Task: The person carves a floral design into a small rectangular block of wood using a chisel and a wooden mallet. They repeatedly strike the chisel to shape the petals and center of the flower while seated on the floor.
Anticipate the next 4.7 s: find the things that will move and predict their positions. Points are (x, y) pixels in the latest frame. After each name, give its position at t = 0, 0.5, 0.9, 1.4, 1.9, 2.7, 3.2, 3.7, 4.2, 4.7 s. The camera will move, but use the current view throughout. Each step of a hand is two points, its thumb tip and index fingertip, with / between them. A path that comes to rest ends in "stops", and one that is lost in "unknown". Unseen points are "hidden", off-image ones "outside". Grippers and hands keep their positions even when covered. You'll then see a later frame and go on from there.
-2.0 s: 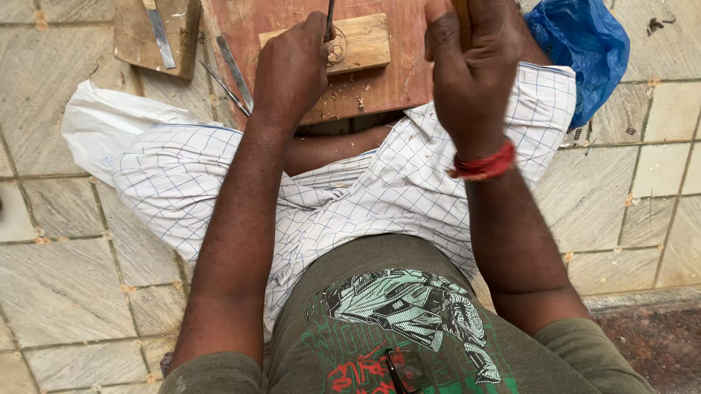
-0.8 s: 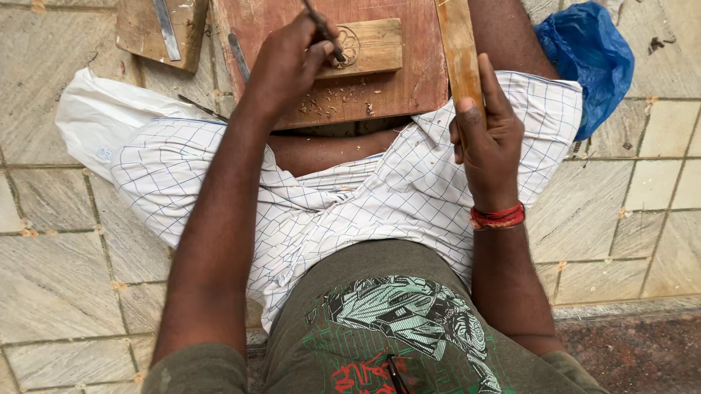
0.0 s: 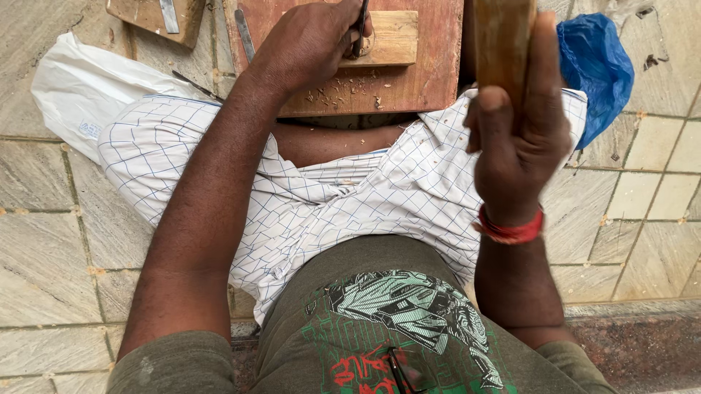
flat wooden mallet stick: (503, 38) (475, 21) (487, 24) (403, 8) (439, 5) (485, 43) (392, 24) (467, 43) (462, 56) (494, 49)
thin dark metal chisel: (361, 24) (352, 24) (356, 22) (365, 17) (359, 15) (354, 19) (366, 26) (324, 9) (348, 11) (360, 13)
left hand: (354, 32)/(356, 25) (354, 34)/(354, 28) (349, 34)/(355, 26) (357, 38)/(358, 27) (354, 37)/(355, 27) (356, 46)/(351, 34) (353, 49)/(349, 41) (342, 22)/(336, 17) (344, 32)/(339, 24) (349, 26)/(339, 18)
right hand: (479, 90)/(525, 33) (471, 60)/(520, 8) (466, 63)/(508, 22) (431, 67)/(446, 18) (448, 55)/(456, 3) (490, 105)/(523, 60) (426, 108)/(443, 69) (456, 108)/(493, 63) (462, 121)/(486, 82) (492, 94)/(524, 50)

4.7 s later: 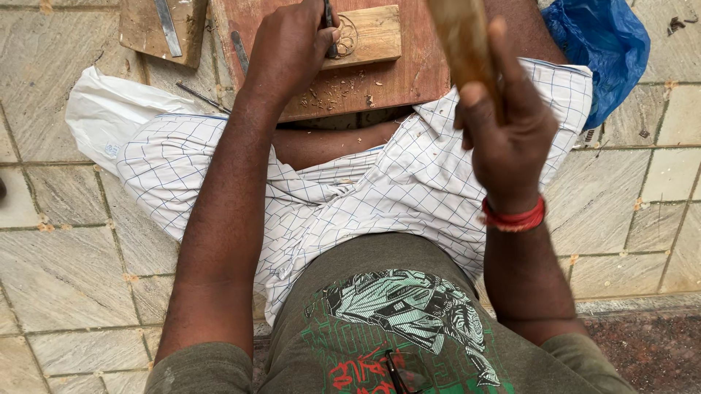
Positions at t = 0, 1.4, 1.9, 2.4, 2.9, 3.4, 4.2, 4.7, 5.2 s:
flat wooden mallet stick: (463, 42) outside outside outside (444, 14) (453, 38) (460, 45) (460, 44) (452, 38)
thin dark metal chisel: (329, 22) (252, 29) stops
thin dark metal chisel: (205, 98) hidden hidden hidden (291, 24) (384, 13) (395, 27) (393, 24) (360, 16)
left hand: (335, 31)/(325, 25) (264, 87)/(238, 97) (218, 82)/(199, 93) (208, 86)/(192, 99) (309, 46)/(297, 29) (367, 28)/(373, 15) (368, 21)/(379, 22) (363, 25)/(376, 23) (359, 25)/(359, 13)
right hand: (468, 88)/(495, 39) (467, 76)/(473, 45) (470, 80)/(477, 51) (465, 82)/(473, 52) (457, 77)/(464, 45) (460, 80)/(471, 47) (457, 95)/(475, 60) (457, 93)/(470, 57) (474, 83)/(484, 45)

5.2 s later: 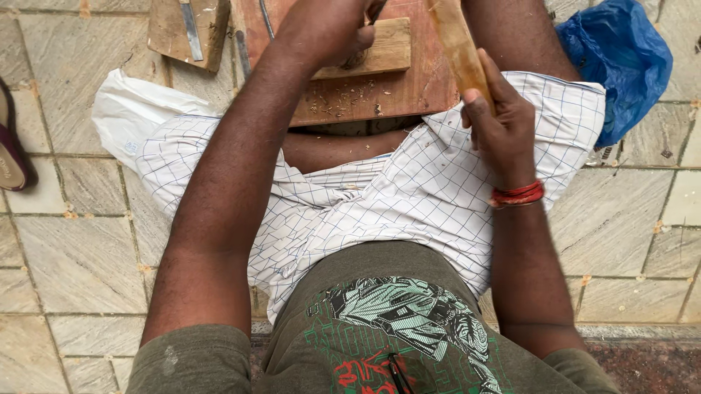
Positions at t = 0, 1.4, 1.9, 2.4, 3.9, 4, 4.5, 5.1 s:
flat wooden mallet stick: (458, 44) (355, 55) (179, 64) (174, 73) (164, 120) (174, 108) (517, 17) (531, 57)
thin dark metal chisel: (368, 22) (294, 69) hidden hidden hidden hidden (330, 24) (410, 30)
left hand: (367, 31)/(367, 19) (302, 57)/(307, 60) (312, 73)/(304, 80) (319, 101)/(316, 101) (353, 118)/(347, 113) (380, 134)/(379, 125) (342, 40)/(335, 4) (385, 36)/(396, 31)
right hand: (478, 88)/(490, 50) (417, 125)/(415, 80) (291, 76)/(255, 56) (247, 52)/(217, 33) (280, 97)/(241, 78) (322, 95)/(288, 63) (519, 124)/(498, 88) (500, 116)/(509, 88)

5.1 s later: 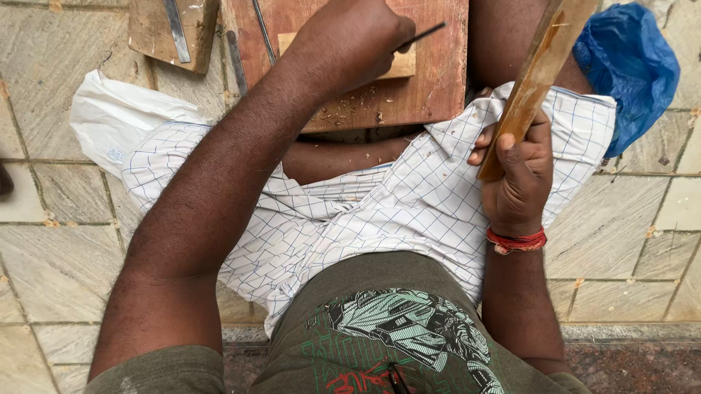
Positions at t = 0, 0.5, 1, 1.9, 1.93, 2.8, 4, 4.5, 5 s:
flat wooden mallet stick: (539, 74) (486, 66) (511, 69) (510, 74) (512, 74) (498, 79) (551, 74) (512, 53) (431, 47)
thin dark metal chisel: (414, 39) (417, 56) (414, 66) (416, 63) (416, 64) (419, 82) (381, 82) (319, 77) (240, 62)
left hand: (388, 45)/(399, 40) (389, 60)/(398, 54) (387, 63)/(397, 57) (387, 65)/(396, 60) (388, 67)/(395, 62) (388, 75)/(394, 75) (405, 86)/(411, 79) (369, 85)/(375, 76) (274, 75)/(231, 53)
right hand: (506, 133)/(514, 103) (461, 129)/(479, 101) (474, 129)/(491, 103) (473, 128)/(480, 108) (474, 130)/(480, 110) (452, 144)/(455, 125) (447, 167)/(457, 147) (455, 141)/(456, 129) (420, 129)/(453, 89)

